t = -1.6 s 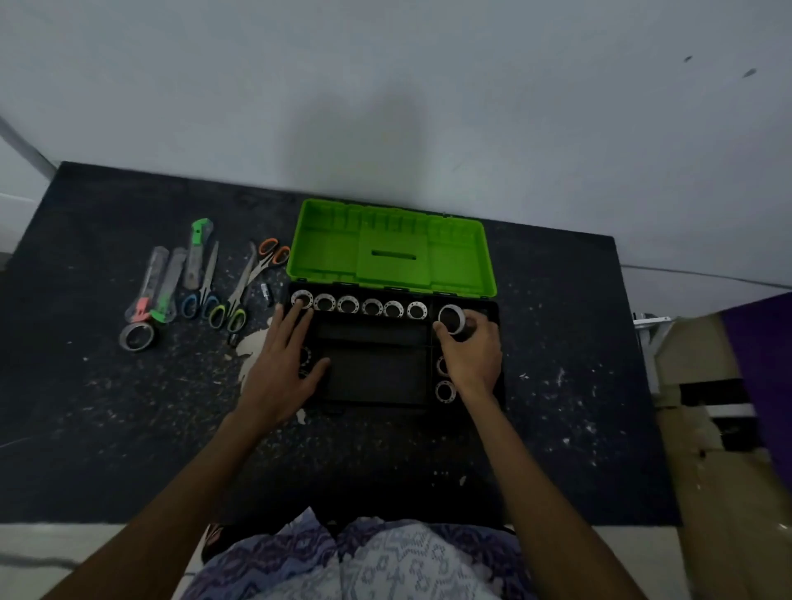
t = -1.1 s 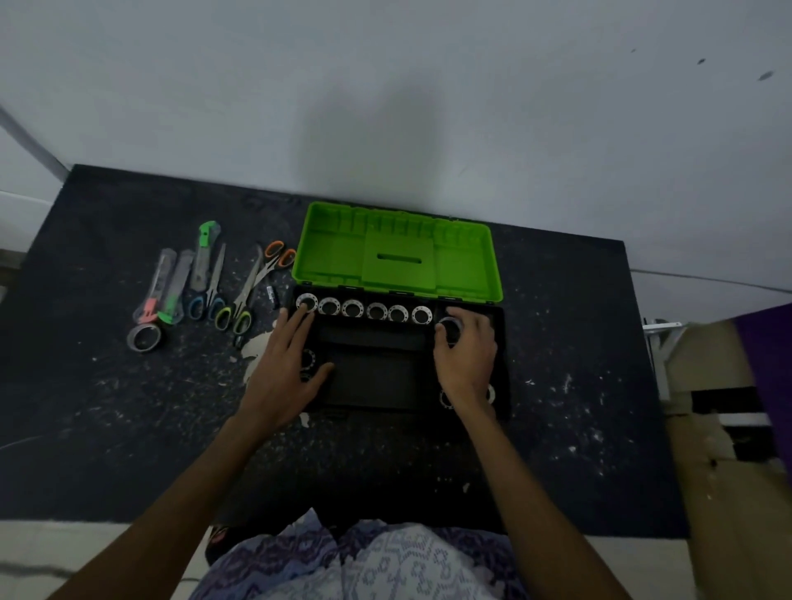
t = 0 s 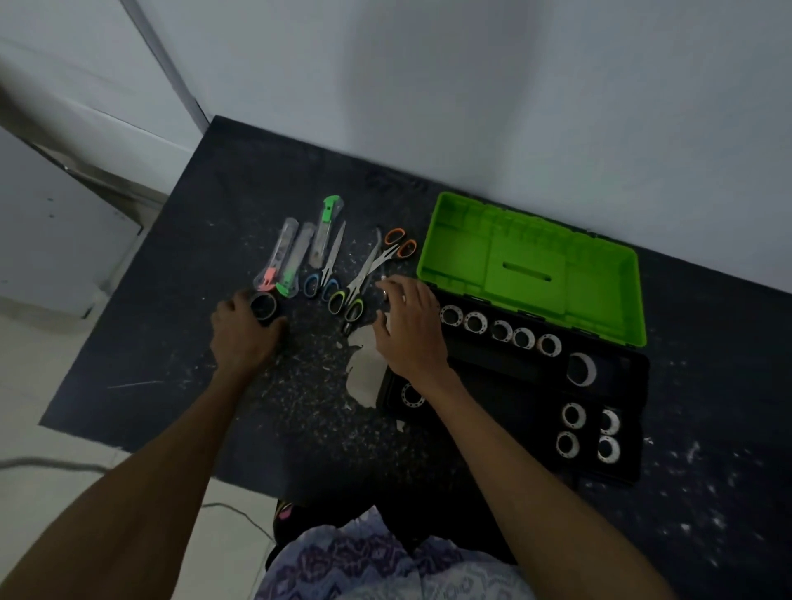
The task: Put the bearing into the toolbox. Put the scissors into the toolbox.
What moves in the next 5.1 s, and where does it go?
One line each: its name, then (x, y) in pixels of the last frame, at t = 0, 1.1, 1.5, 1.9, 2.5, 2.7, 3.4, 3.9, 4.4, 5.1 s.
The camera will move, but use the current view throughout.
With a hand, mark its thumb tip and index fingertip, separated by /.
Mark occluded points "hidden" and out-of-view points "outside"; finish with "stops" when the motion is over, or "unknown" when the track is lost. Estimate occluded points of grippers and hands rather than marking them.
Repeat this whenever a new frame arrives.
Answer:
black ring with pale rim: (262, 306) (583, 366) (636, 386) (626, 386) (619, 382) stops
green-handled scissors: (354, 288) (354, 288) (354, 288) (354, 288) (354, 288) (354, 288) (347, 291) (376, 281) (499, 383) (478, 396)
left hand: (285, 320)/(248, 298) (513, 388)/(508, 360) (506, 410)/(507, 369) (505, 414)/(509, 369) (403, 339)/(417, 332) (329, 333)/(328, 316) (333, 323)/(320, 301) (344, 290)/(350, 295) (443, 387)/(448, 379) (427, 418)/(441, 412)
right hand: (383, 311)/(384, 285) (565, 373)/(595, 347) (617, 394)/(651, 369) (620, 392)/(644, 367) (464, 317)/(456, 303) (389, 297)/(384, 289) (356, 279)/(347, 282) (383, 285)/(383, 273) (508, 395)/(504, 374) (490, 402)/(492, 390)

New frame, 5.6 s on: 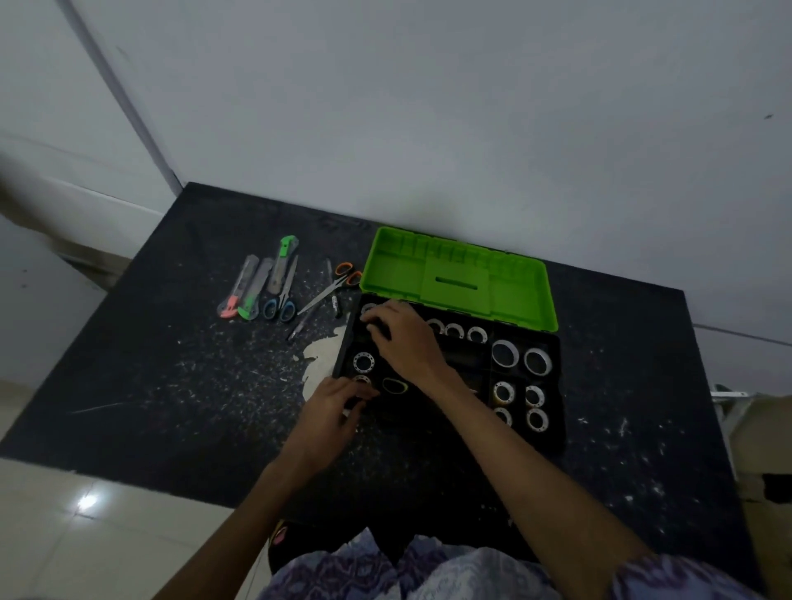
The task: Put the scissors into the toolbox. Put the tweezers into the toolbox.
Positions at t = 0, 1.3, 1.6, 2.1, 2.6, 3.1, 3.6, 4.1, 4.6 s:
blue-handled scissors: (285, 293) (283, 304) (299, 312) (389, 325) (421, 369) (417, 378) (432, 388) stops
orange-handled scissors: (337, 283) (337, 283) (337, 283) (337, 283) (337, 283) (337, 283) (333, 287) (320, 303) (314, 277)
left hand: (360, 405)/(377, 393) (301, 319)/(278, 308) (321, 318)/(290, 314) (396, 362)/(372, 334) (378, 397)/(378, 367) (367, 397)/(376, 373) (293, 330)/(287, 320) (296, 307)/(296, 311) (271, 287)/(280, 290)
right hand: (373, 323)/(366, 318) (338, 309)/(330, 302) (328, 302)/(330, 294) (384, 316)/(385, 304) (431, 384)/(422, 365) (422, 370)/(412, 363) (338, 280)/(332, 277) (319, 293)/(311, 290) (312, 275)/(308, 267)

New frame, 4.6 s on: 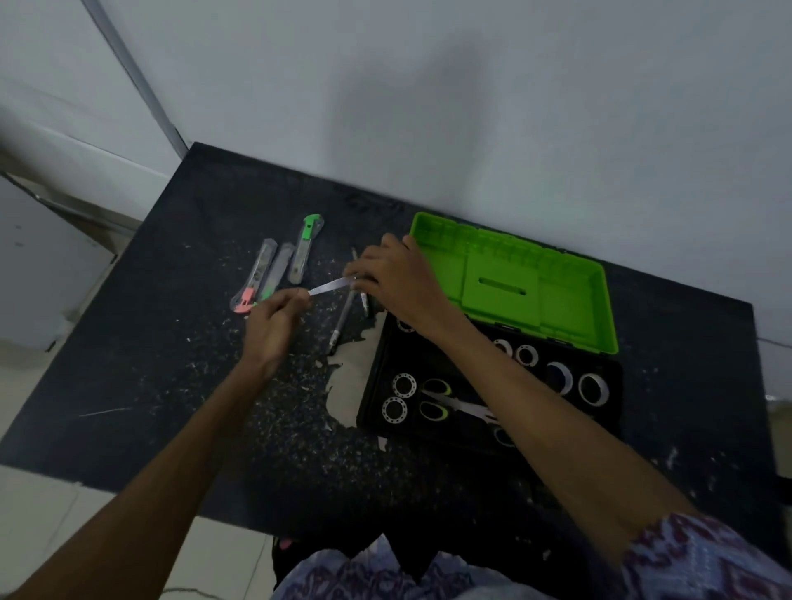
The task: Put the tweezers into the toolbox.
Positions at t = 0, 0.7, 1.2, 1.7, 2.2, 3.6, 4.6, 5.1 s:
orange-handled scissors: (351, 280) (482, 408) (494, 419) stops
thin pen-like tool: (342, 320) (342, 320) (342, 320) (343, 331) (333, 330) (458, 434) stops
thin pen-like tool: (360, 285) (360, 285) (360, 285) (360, 285) (360, 285) (360, 285) (369, 265) (354, 282)
left hand: (304, 294)/(314, 298) (388, 391)/(376, 359) (385, 391)/(379, 362) (337, 362)/(328, 352) (325, 345)/(314, 341) (386, 392)/(377, 361) (328, 353)/(321, 323) (328, 347)/(323, 313)
right hand: (353, 283)/(348, 272) (481, 414)/(482, 399) (472, 382)/(464, 373) (354, 318)/(338, 317) (338, 319)/(328, 324) (472, 442)/(469, 427) (348, 289)/(359, 270) (367, 281)/(372, 270)

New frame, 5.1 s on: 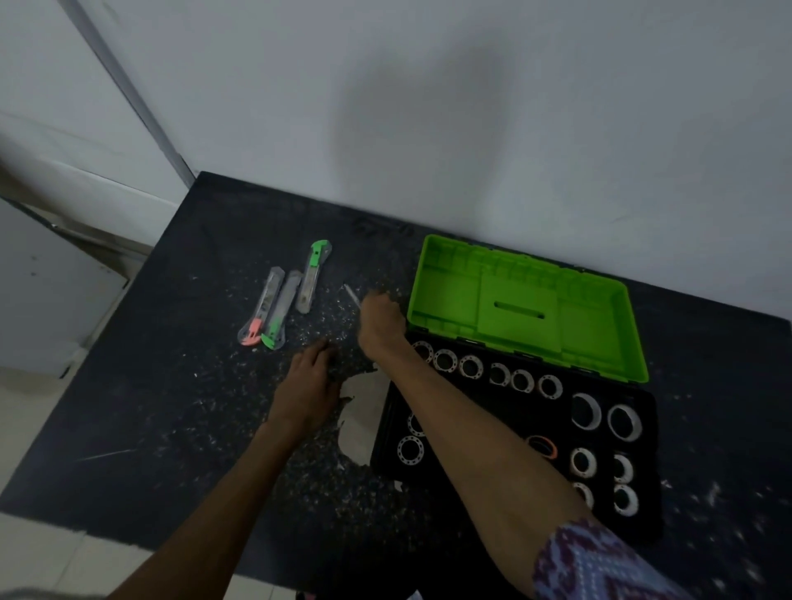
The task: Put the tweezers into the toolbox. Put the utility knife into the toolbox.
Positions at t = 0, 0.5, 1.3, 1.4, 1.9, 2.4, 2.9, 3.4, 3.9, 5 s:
thin pen-like tool: (363, 308) (375, 317) (479, 420) (485, 437) (498, 471) (496, 485) stops
green utility knife: (313, 275) (313, 275) (313, 275) (313, 275) (313, 275) (313, 275) (313, 275) (313, 275) (313, 271) (414, 337)
left hand: (337, 380)/(332, 344) (394, 402)/(393, 384) (390, 436)/(393, 415) (391, 437)/(392, 416) (389, 440)/(392, 421) (391, 445)/(392, 423) (364, 422)/(367, 408) (297, 344)/(304, 329) (295, 305)/(310, 283) (428, 345)/(442, 351)
right hand: (376, 308)/(381, 297) (377, 324)/(384, 321) (496, 453)/(492, 441) (501, 467)/(496, 457) (512, 493)/(506, 481) (505, 465)/(501, 458) (390, 386)/(384, 382) (318, 317)/(316, 319) (302, 281)/(312, 289) (434, 354)/(434, 330)

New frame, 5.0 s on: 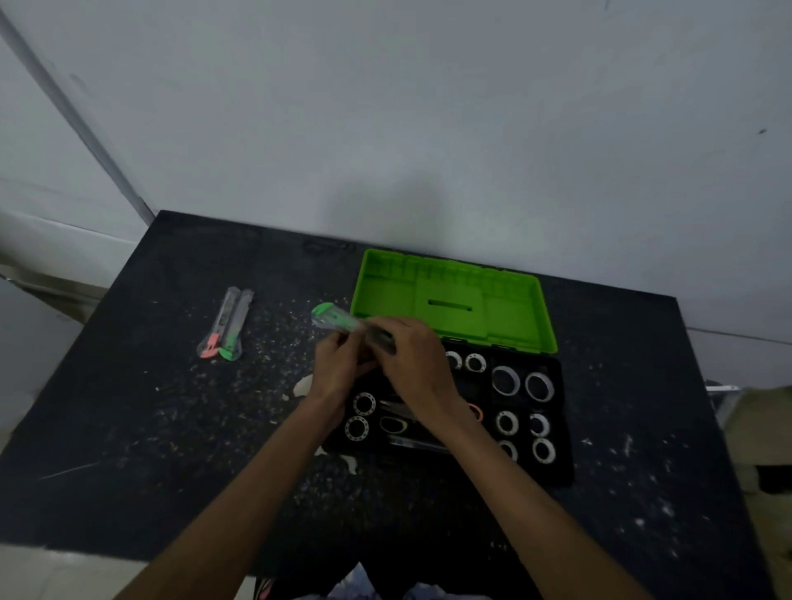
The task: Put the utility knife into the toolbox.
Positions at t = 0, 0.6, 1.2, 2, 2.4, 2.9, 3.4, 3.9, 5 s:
green utility knife: (351, 325) (434, 378) (440, 385) (431, 381) (431, 381) (431, 381) (431, 381) (431, 381) hidden
green utility knife: (236, 324) (236, 324) (236, 324) (236, 324) (236, 324) (242, 329) (284, 318) (403, 359) (432, 381)
left hand: (362, 330)/(376, 335) (350, 413)/(340, 379) (350, 416)/(340, 378) (230, 371)/(225, 354) (223, 357)/(232, 334) (230, 363)/(231, 346) (289, 317)/(287, 310) (375, 371)/(376, 356) (307, 383)/(307, 371)
right hand: (368, 335)/(367, 318) (449, 390)/(445, 369) (462, 394)/(454, 376) (254, 353)/(258, 349) (241, 343)/(244, 339) (237, 351)/(239, 346) (302, 345)/(306, 337) (422, 377)/(424, 353) (367, 356)/(360, 348)

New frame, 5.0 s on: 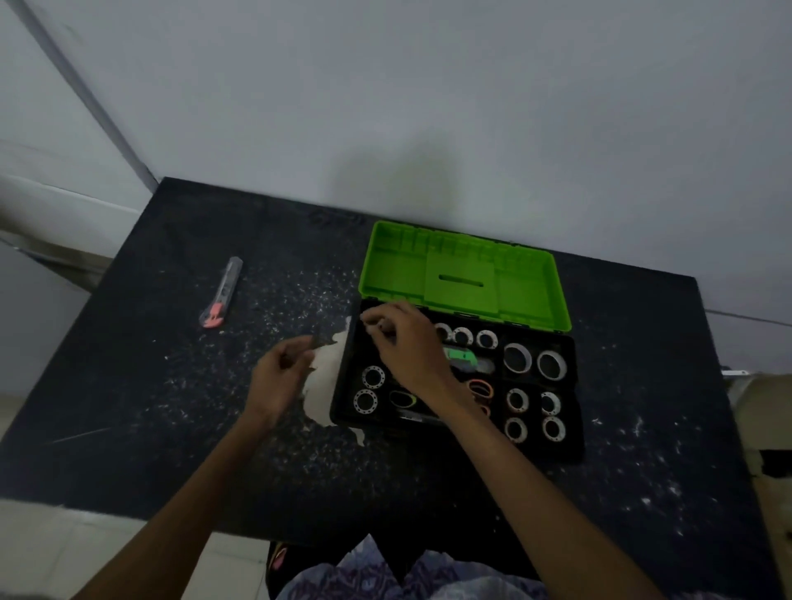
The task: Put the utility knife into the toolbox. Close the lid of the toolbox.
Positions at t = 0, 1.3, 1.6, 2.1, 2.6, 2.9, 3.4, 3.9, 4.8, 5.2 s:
pink utility knife: (223, 293) (274, 291) (364, 296) (406, 340) (394, 346) stops
green toolbox lid: (463, 276) (463, 276) (463, 276) (463, 276) (463, 276) (463, 276) (463, 276) (463, 276) (469, 263) (493, 251)
left hand: (311, 352)/(311, 340) (249, 302)/(256, 280) (329, 316)/(311, 291) (354, 370)/(358, 346) (355, 367)/(359, 344) (354, 367)/(358, 345) (355, 355)/(350, 340) (354, 301)/(353, 307) (391, 228)/(367, 236) (390, 188)/(375, 211)
right hand: (372, 325)/(365, 317) (279, 288)/(274, 272) (365, 310)/(372, 289) (405, 360)/(412, 336) (399, 353)/(398, 342) (402, 352)/(396, 343) (432, 356)/(430, 345) (498, 311)/(495, 301) (560, 254)/(561, 264) (667, 226)/(599, 252)

